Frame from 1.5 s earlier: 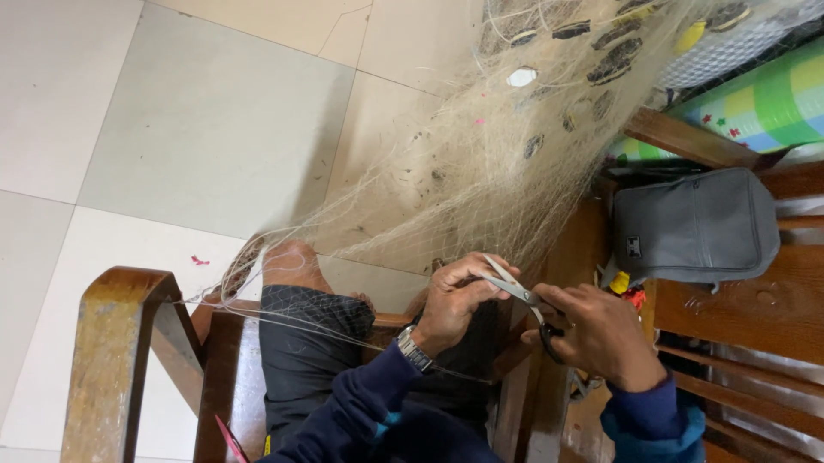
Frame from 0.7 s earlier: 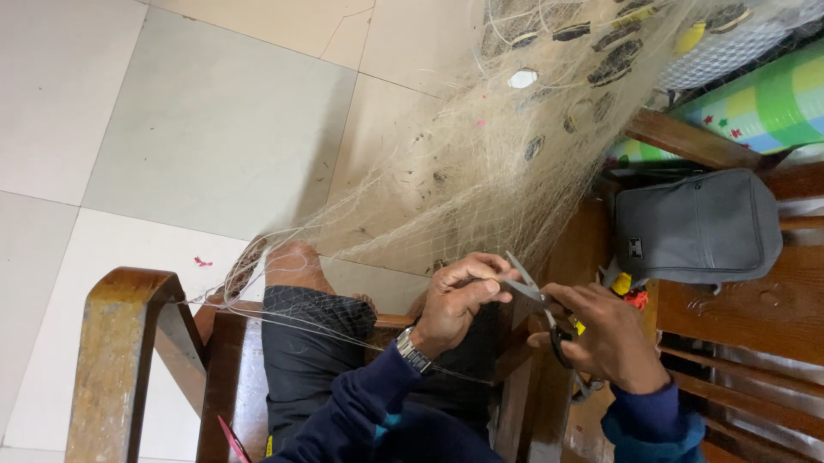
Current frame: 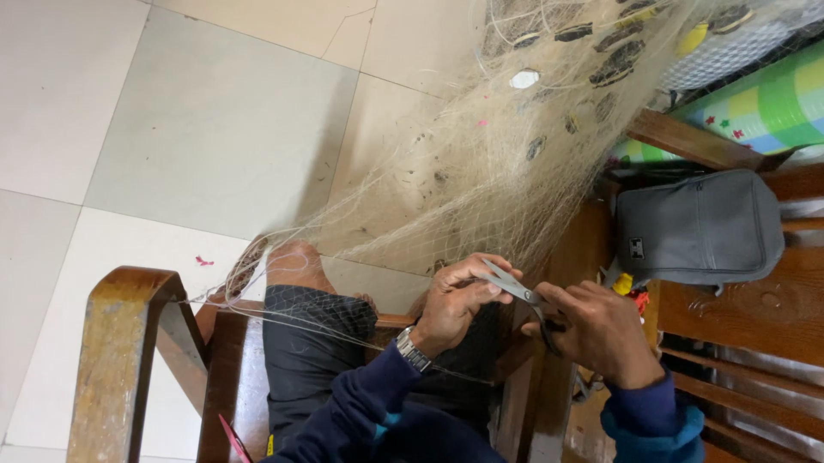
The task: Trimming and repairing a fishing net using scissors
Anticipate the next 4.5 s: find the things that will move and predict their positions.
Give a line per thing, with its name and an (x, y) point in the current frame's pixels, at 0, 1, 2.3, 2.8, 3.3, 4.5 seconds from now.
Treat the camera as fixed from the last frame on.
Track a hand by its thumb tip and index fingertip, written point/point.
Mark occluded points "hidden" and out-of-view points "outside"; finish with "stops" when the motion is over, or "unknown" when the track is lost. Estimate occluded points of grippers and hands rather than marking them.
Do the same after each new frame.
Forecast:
black-handled scissors: (529, 296) (554, 324) (565, 263) (540, 266) (520, 254) (564, 271)
translucent fishing net with floats: (498, 161) (491, 164) (492, 165) (488, 167) (487, 168) (493, 183)
left hand: (500, 286)/(501, 288) (492, 300)/(500, 304) (498, 286)/(502, 291) (485, 302)/(484, 299) (498, 301)/(495, 302) (482, 309)/(485, 306)
right hand: (526, 330)/(538, 296) (568, 368)/(554, 349) (523, 305)/(536, 264) (491, 303)/(509, 266) (483, 293)/(497, 254) (499, 309)/(521, 281)

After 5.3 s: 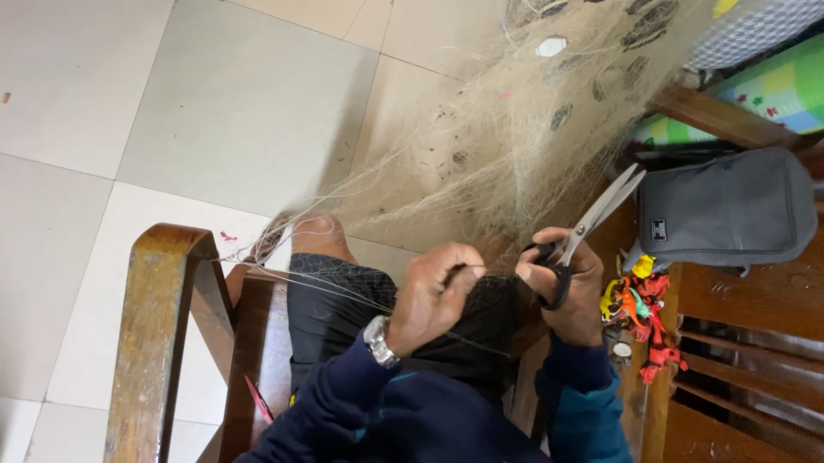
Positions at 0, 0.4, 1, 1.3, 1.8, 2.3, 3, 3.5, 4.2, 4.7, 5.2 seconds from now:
black-handled scissors: (579, 231) (584, 252) (532, 315) (550, 321) (601, 342) (607, 337) (611, 348) stops
translucent fishing net with floats: (519, 136) (520, 134) (514, 131) (516, 130) (533, 132) (531, 131) (536, 139) (536, 137) (549, 131) (520, 133) (517, 132)
left hand: (481, 263)/(483, 268) (464, 255)/(465, 263) (443, 237)/(445, 256) (442, 221)/(442, 236) (488, 228)/(486, 236) (491, 230)/(492, 228) (539, 279)/(539, 285) (523, 267)/(527, 277) (512, 220)/(531, 218) (495, 290)/(539, 279) (507, 253)/(508, 261)
right hand: (517, 266)/(537, 242) (518, 280)/(546, 244) (477, 344)/(524, 271) (500, 347)/(534, 283) (553, 366)/(575, 311) (560, 360)/(576, 309) (565, 375)/(577, 318) (564, 369)/(575, 317) (568, 372)/(579, 315) (565, 374)/(580, 320) (559, 368)/(576, 320)

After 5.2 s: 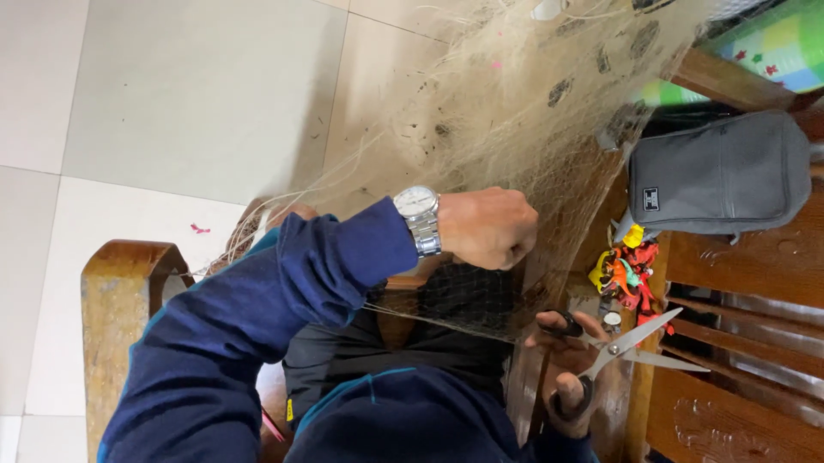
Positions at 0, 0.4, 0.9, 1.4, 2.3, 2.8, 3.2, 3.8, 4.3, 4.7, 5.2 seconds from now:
black-handled scissors: (613, 349) (609, 341) (584, 311) (591, 314) (474, 346) (469, 329) (463, 310) (584, 324) (549, 227) (567, 232) (583, 270)
translucent fishing net with floats: (511, 116) (506, 114) (515, 117) (524, 123) (539, 124) (539, 124) (543, 126) (548, 132) (545, 124) (535, 122) (523, 122)
left hand: (504, 251)/(505, 259) (500, 245)/(495, 264) (466, 272)/(460, 283) (485, 284)/(485, 296) (476, 282)/(476, 288) (477, 286)/(470, 293) (473, 286)/(467, 293) (481, 289)/(478, 301) (498, 257)/(503, 263) (531, 245)/(533, 252) (543, 240)/(546, 241)
right hand: (564, 374)/(576, 315) (564, 373)/(576, 310) (541, 348)/(550, 284) (541, 345)/(559, 285) (451, 397)/(443, 359) (438, 376)/(443, 342) (429, 341)/(456, 294) (516, 354)/(523, 321) (488, 275)/(504, 226) (497, 262)/(521, 228) (518, 295)/(541, 264)

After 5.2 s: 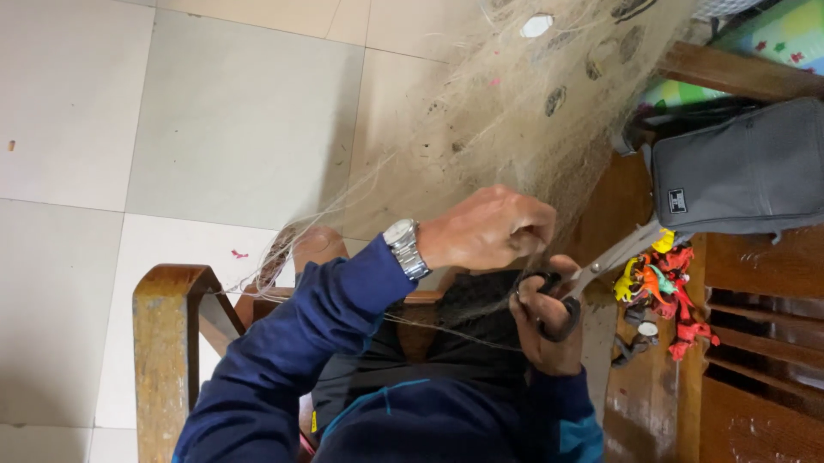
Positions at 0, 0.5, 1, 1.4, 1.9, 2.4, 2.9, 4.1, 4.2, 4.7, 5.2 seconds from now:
black-handled scissors: (592, 270) (617, 295) (620, 303) (629, 304) (611, 290) (605, 257) (586, 249) (597, 276) (587, 278) (585, 293) (552, 296)
translucent fishing net with floats: (518, 129) (511, 125) (468, 131) (461, 138) (485, 129) (485, 123) (481, 124) (511, 151) (517, 151) (514, 142) (508, 135)
left hand: (542, 240)/(545, 240) (503, 217)/(504, 225) (483, 216)/(477, 228) (462, 254)/(458, 256) (499, 304)/(499, 305) (513, 294)/(513, 293) (525, 310)/(526, 310) (493, 311)/(500, 310) (493, 314)/(496, 308) (501, 300)/(506, 300) (508, 297)/(507, 303)
right hand: (529, 298)/(550, 266) (553, 313)/(579, 286) (545, 323)/(542, 324) (554, 320)/(588, 289) (544, 310)/(569, 283) (548, 281)/(567, 256) (530, 286)/(543, 257) (516, 309)/(544, 277) (508, 309)/(532, 281) (522, 313)/(537, 289) (496, 313)/(515, 290)

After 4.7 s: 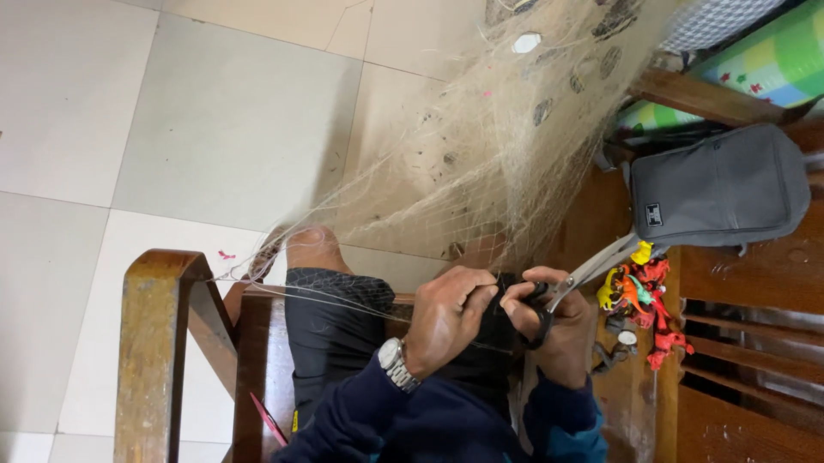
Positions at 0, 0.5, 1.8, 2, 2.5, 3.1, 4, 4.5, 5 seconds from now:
black-handled scissors: (569, 283) (539, 287) (516, 304) (515, 305) (546, 305) (557, 271) (579, 266) (574, 278) (529, 247)
translucent fishing net with floats: (506, 139) (500, 134) (477, 134) (479, 135) (486, 135) (499, 131) (478, 141) stops
left hand: (492, 284)/(496, 285) (498, 283)/(497, 289) (479, 285)/(481, 285) (480, 286)/(482, 286) (478, 278)/(479, 284) (467, 240)/(464, 246) (486, 226)/(492, 236) (474, 222)/(489, 230) (490, 227)/(503, 241)
right hand: (510, 302)/(525, 280) (485, 304)/(504, 282) (524, 356)/(495, 313) (514, 352)/(495, 311) (542, 358)/(518, 317) (498, 295)/(517, 264) (505, 277)/(541, 255) (518, 289)/(539, 272) (464, 258)/(493, 229)

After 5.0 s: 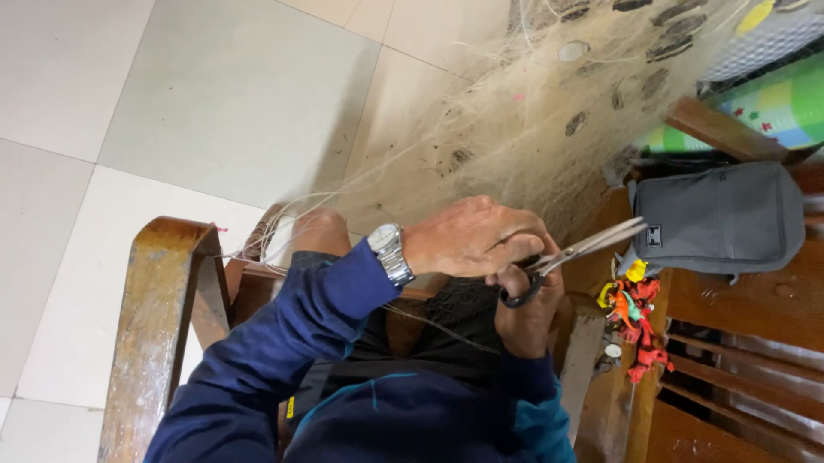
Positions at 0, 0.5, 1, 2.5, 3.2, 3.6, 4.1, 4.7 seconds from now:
black-handled scissors: (564, 256) (599, 289) (601, 321) (641, 274) (635, 305) (607, 289) (552, 253) (561, 281)
translucent fishing net with floats: (528, 141) (529, 142) (550, 140) (526, 139) (535, 150) (533, 151) (527, 149) (551, 145)
left hand: (545, 234)/(549, 249) (499, 252)/(501, 255) (421, 286)/(425, 286) (486, 371)/(499, 345) (485, 388)/(498, 351) (493, 382)/(503, 349) (494, 380)/(502, 346) (473, 324)/(475, 321)
right hand: (496, 260)/(527, 234) (536, 305)/(560, 273) (540, 337)/(559, 309) (565, 298)/(589, 249) (604, 362)/(576, 286) (538, 297)/(566, 282) (505, 268)/(523, 262) (506, 291)/(526, 281)

